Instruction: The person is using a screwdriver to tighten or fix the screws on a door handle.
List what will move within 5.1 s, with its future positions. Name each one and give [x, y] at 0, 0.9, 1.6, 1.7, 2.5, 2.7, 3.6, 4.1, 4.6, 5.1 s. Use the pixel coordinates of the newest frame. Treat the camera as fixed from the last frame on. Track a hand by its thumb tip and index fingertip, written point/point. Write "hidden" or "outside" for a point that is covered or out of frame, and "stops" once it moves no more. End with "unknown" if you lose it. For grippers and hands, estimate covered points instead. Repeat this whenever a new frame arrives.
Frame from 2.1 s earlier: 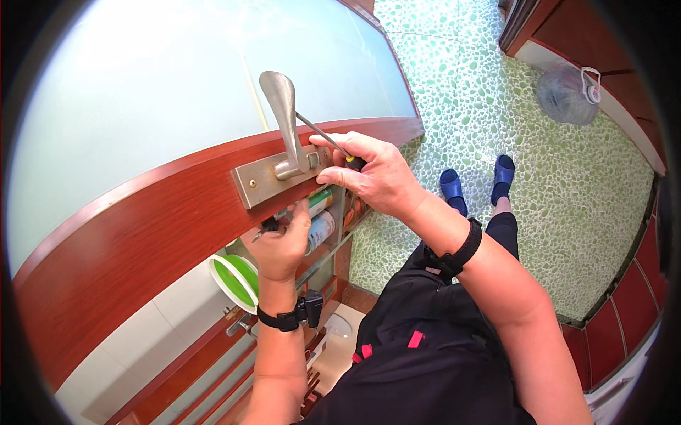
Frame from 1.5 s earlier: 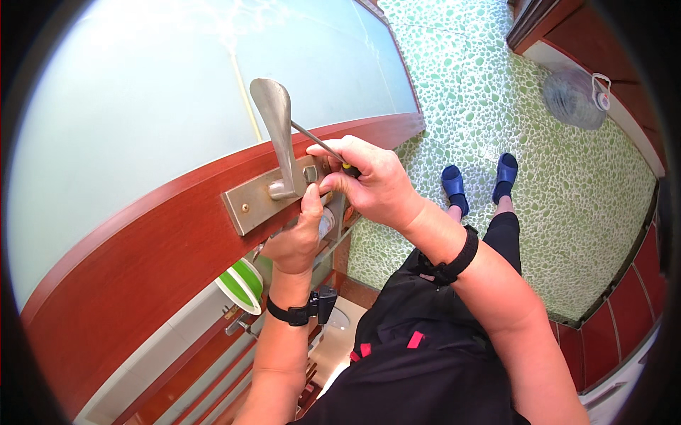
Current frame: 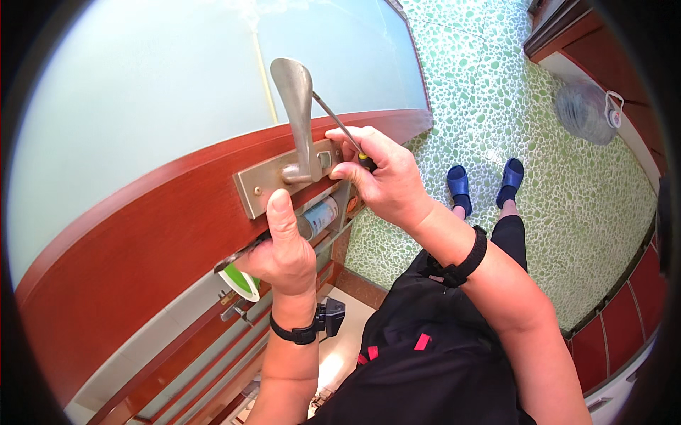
black and yellow screwdriver: [358, 151] [367, 144] [373, 147] [375, 148] [377, 146] [378, 144] [431, 164] [432, 181] [425, 181] [430, 179]
orange and black screwdriver: [247, 249] [324, 210] [333, 202] [327, 207] [326, 210] [327, 205] [309, 234] [316, 238] [329, 232] [328, 230]
left hand: [269, 193]/[253, 174] [306, 178]/[313, 165] [320, 171]/[343, 169] [316, 174]/[340, 171] [291, 174]/[328, 156] [292, 171]/[329, 153] [324, 203]/[303, 175] [285, 198]/[301, 180] [278, 203]/[302, 176] [284, 208]/[304, 178]
right hand: [336, 170]/[334, 134] [348, 165]/[340, 130] [351, 166]/[344, 132] [351, 172]/[346, 135] [337, 171]/[350, 130] [336, 169]/[351, 127] [432, 181]/[420, 154] [442, 200]/[427, 175] [433, 197]/[417, 172] [439, 195]/[420, 175]

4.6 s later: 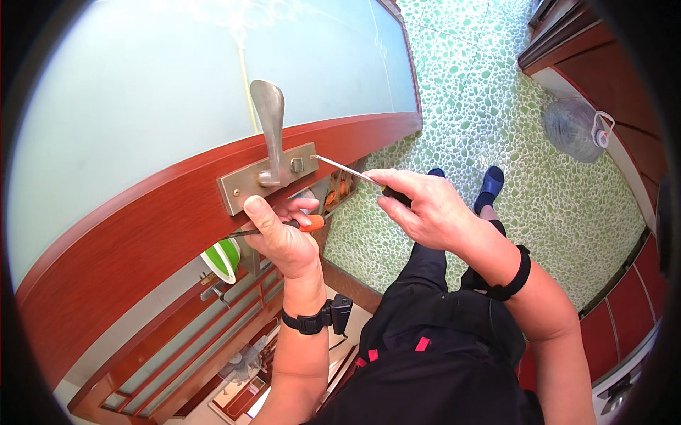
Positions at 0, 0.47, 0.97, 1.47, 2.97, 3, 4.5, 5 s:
black and yellow screwdriver: [379, 186] [383, 185] [389, 179] [395, 180] [386, 151] [384, 152] [364, 194] [369, 193]
orange and black screwdriver: [285, 225] [283, 224] [288, 224] [276, 220] [272, 219] [272, 218] stops
left hand: [242, 199]/[269, 176] [245, 204]/[270, 178] [262, 195]/[280, 178] [278, 182]/[278, 170] [274, 179]/[282, 170] [274, 178]/[282, 170] [284, 180]/[285, 173] [289, 179]/[288, 172]
right hand: [386, 200]/[372, 177] [389, 200]/[374, 180] [397, 194]/[382, 174] [400, 197]/[390, 182] [415, 155]/[391, 148] [415, 156]/[391, 148] [392, 206]/[373, 181] [397, 205]/[378, 177]

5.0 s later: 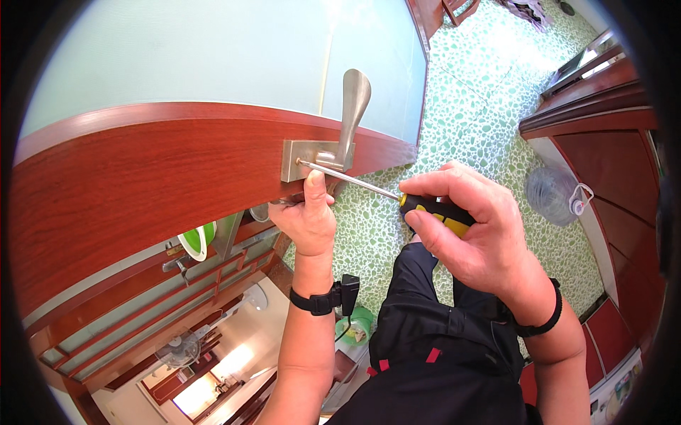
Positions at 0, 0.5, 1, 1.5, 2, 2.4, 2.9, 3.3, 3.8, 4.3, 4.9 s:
black and yellow screwdriver: [400, 199] [409, 185] [407, 202] [407, 188] [418, 185] [445, 181] [456, 162] [439, 177] [444, 176] [443, 181] [462, 190]
orange and black screwdriver: [291, 201] [294, 204] [295, 205] [294, 201] [307, 195] [334, 180] [301, 162] [303, 133] [337, 144] [340, 145] [358, 153]
left hand: [317, 169]/[310, 163] [318, 170]/[311, 163] [326, 171]/[319, 164] [323, 165]/[318, 162] [337, 164]/[324, 157] [342, 192]/[326, 160] [307, 144]/[334, 141] [317, 126]/[338, 136] [365, 157]/[365, 128] [364, 155]/[362, 123] [376, 160]/[372, 130]
right hand: [420, 215]/[413, 188] [420, 199]/[419, 175] [437, 219]/[417, 185] [441, 201]/[438, 161] [452, 203]/[439, 169] [467, 214]/[465, 192] [432, 127]/[417, 143] [423, 137]/[413, 154] [431, 136]/[420, 159] [435, 132]/[416, 153] [456, 137]/[440, 147]

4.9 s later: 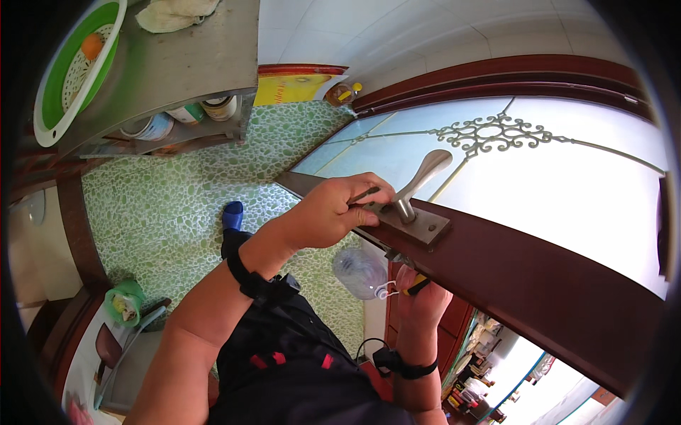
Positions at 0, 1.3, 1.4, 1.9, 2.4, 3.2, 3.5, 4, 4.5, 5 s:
black and yellow screwdriver: [419, 283] [418, 290] [417, 292] [417, 288] [410, 278] [410, 270] [405, 258] [420, 224] [419, 221] [416, 219]
orange and black screwdriver: [356, 198] [338, 198] [340, 197] [343, 203] [353, 203] [353, 189] [339, 197] [320, 205] [315, 208] [313, 205]
metal lever door handle: hidden hidden hidden hidden hidden hidden hidden [423, 200] [415, 196] [410, 193]
left hand: [374, 221]/[390, 200] [361, 216]/[382, 195] [361, 217]/[382, 197] [365, 214]/[383, 199] [380, 226]/[387, 191] [387, 214]/[383, 189] [365, 207]/[372, 179] [359, 212]/[352, 169] [354, 203]/[346, 180] [350, 203]/[345, 189]
right hand: [439, 257]/[420, 250] [448, 263]/[422, 251] [451, 264]/[423, 249] [441, 262]/[422, 256] [437, 252]/[412, 249] [424, 246]/[404, 250] [423, 225]/[406, 230] [412, 212]/[393, 222] [408, 211]/[384, 224] [409, 211]/[381, 221]

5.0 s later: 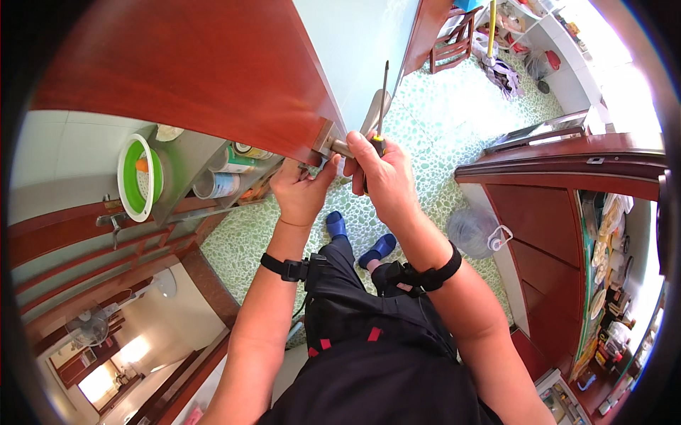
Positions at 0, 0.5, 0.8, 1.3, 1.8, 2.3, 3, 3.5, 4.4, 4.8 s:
black and yellow screwdriver: [378, 137] [395, 193] [397, 192] [388, 116] [393, 124] [384, 123] [384, 121] [392, 119] [387, 133] [386, 131]
orange and black screwdriver: [303, 175] [296, 181] [294, 182] [293, 186] [296, 185] [296, 176] [297, 179] stops
metal lever door handle: [370, 120] [354, 125] [354, 125] [358, 128] [358, 140] [354, 137] [356, 138] [359, 135] [360, 146] [358, 143]
left hand: [336, 158]/[322, 151] [327, 157]/[307, 144] [319, 160]/[301, 145] [325, 157]/[300, 145] [326, 157]/[302, 145] [321, 154]/[296, 138] [321, 157]/[301, 145] [328, 154]/[305, 139] [329, 158]/[311, 149] [327, 158]/[307, 144]
right hand: [352, 134]/[349, 157] [374, 194]/[378, 196] [383, 192]/[386, 177] [361, 115]/[367, 91] [364, 121]/[361, 119] [357, 120]/[356, 118] [360, 118]/[353, 114] [368, 113]/[361, 108] [364, 129]/[359, 127] [363, 128]/[356, 126]

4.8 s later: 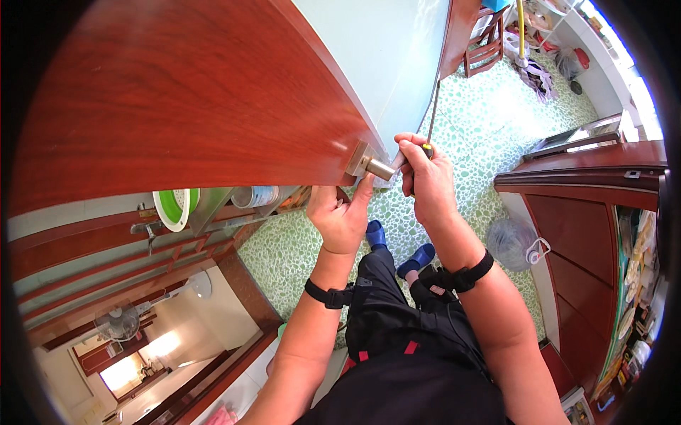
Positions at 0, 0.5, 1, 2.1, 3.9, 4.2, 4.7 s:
black and yellow screwdriver: [428, 145] [440, 134] [397, 191] [397, 184] [420, 216] [424, 214] [426, 208]
orange and black screwdriver: [342, 198] [339, 199] [332, 206] [326, 205] [309, 192] hidden hidden
metal lever door handle: [400, 158] [404, 146] [411, 144] stops
left hand: [369, 174]/[347, 159] [368, 178]/[347, 165] [365, 185]/[355, 171] [356, 172]/[344, 146] [345, 170]/[336, 172] [339, 180]/[334, 186] [338, 183]/[330, 189]
right hand: [405, 142]/[398, 139] [413, 128]/[408, 117] [377, 185]/[378, 171] [374, 179]/[372, 173] [430, 236]/[432, 211] [432, 234]/[434, 211] [442, 234]/[440, 210]

